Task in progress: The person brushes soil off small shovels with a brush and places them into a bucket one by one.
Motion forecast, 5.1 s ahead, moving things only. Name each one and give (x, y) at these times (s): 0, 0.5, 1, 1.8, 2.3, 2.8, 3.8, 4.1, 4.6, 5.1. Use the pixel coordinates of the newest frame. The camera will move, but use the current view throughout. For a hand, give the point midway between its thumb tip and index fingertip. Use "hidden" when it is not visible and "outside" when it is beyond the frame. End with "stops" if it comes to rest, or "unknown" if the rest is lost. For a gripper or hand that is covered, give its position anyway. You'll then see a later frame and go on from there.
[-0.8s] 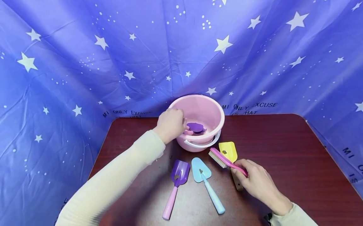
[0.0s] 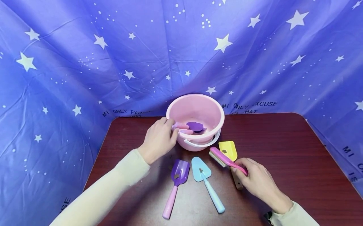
left hand: (178, 129) (177, 139) (176, 152) (178, 171) (178, 183) (177, 189) stops

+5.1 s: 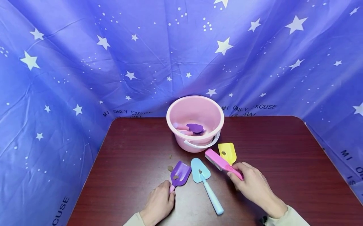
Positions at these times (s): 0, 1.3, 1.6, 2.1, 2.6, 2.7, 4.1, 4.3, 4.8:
pink scrub brush: (223, 164) (202, 166) (197, 167) (192, 167) (189, 168) (188, 168) (172, 180) stops
purple square shovel with pink handle: (174, 185) (161, 182) stops
left hand: (176, 192) (164, 190) (163, 190) stops
right hand: (235, 174) (215, 176) (210, 176) (204, 176) (201, 176) (200, 177) (184, 188) stops

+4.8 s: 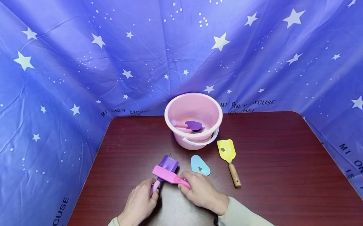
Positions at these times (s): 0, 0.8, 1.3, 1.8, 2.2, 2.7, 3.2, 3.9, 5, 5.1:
pink scrub brush: (171, 177) (172, 176) (172, 175) (173, 172) (175, 170) (177, 166) (181, 163) (173, 175) stops
right hand: (184, 185) (184, 182) (185, 182) (186, 180) (187, 177) (190, 174) (193, 171) (186, 183) stops

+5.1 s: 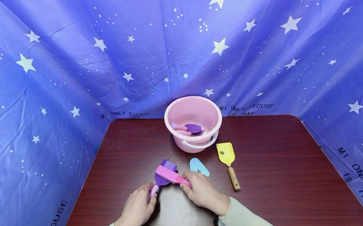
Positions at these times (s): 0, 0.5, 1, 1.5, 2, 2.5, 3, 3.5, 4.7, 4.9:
pink scrub brush: (174, 177) (174, 173) (178, 170) (180, 167) (185, 164) (188, 167) (185, 170) (183, 177) (184, 177) (185, 174)
right hand: (186, 185) (187, 181) (190, 177) (192, 174) (197, 172) (200, 175) (199, 180) (194, 185) (195, 182) (196, 180)

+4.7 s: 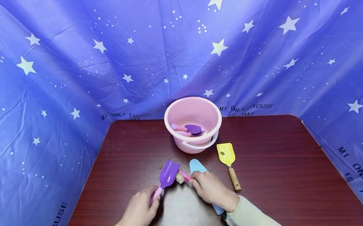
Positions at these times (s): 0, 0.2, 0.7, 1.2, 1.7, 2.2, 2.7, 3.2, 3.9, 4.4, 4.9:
pink scrub brush: (184, 178) (185, 174) (185, 170) (187, 167) (182, 180) (182, 181) (186, 171) (187, 167) (189, 168) (195, 166) (205, 166)
purple square shovel with pink handle: (162, 186) (162, 186) (162, 188) (160, 188) (160, 185) (161, 186) (161, 186) (161, 187) (157, 185) (153, 181) (150, 171)
left hand: (164, 195) (163, 194) (162, 197) (161, 197) (161, 194) (161, 194) (162, 195) (161, 196) (157, 194) (153, 189) (150, 179)
right hand: (195, 183) (196, 181) (198, 178) (199, 177) (193, 186) (192, 186) (197, 179) (199, 175) (203, 176) (210, 176) (220, 176)

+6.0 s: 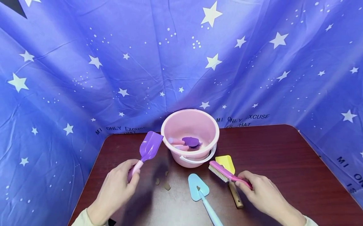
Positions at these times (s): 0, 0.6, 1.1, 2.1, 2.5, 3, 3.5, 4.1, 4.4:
pink scrub brush: (229, 175) (237, 171) (238, 170) (241, 169) stops
purple square shovel with pink handle: (143, 160) (153, 146) (167, 138) (181, 134) (184, 137) (187, 140) (189, 143) stops
left hand: (142, 169) (153, 155) (166, 145) (179, 138) (184, 140) (188, 143) (190, 144) (192, 145) (193, 146)
right hand: (242, 184) (250, 180) (252, 178) (254, 177) stops

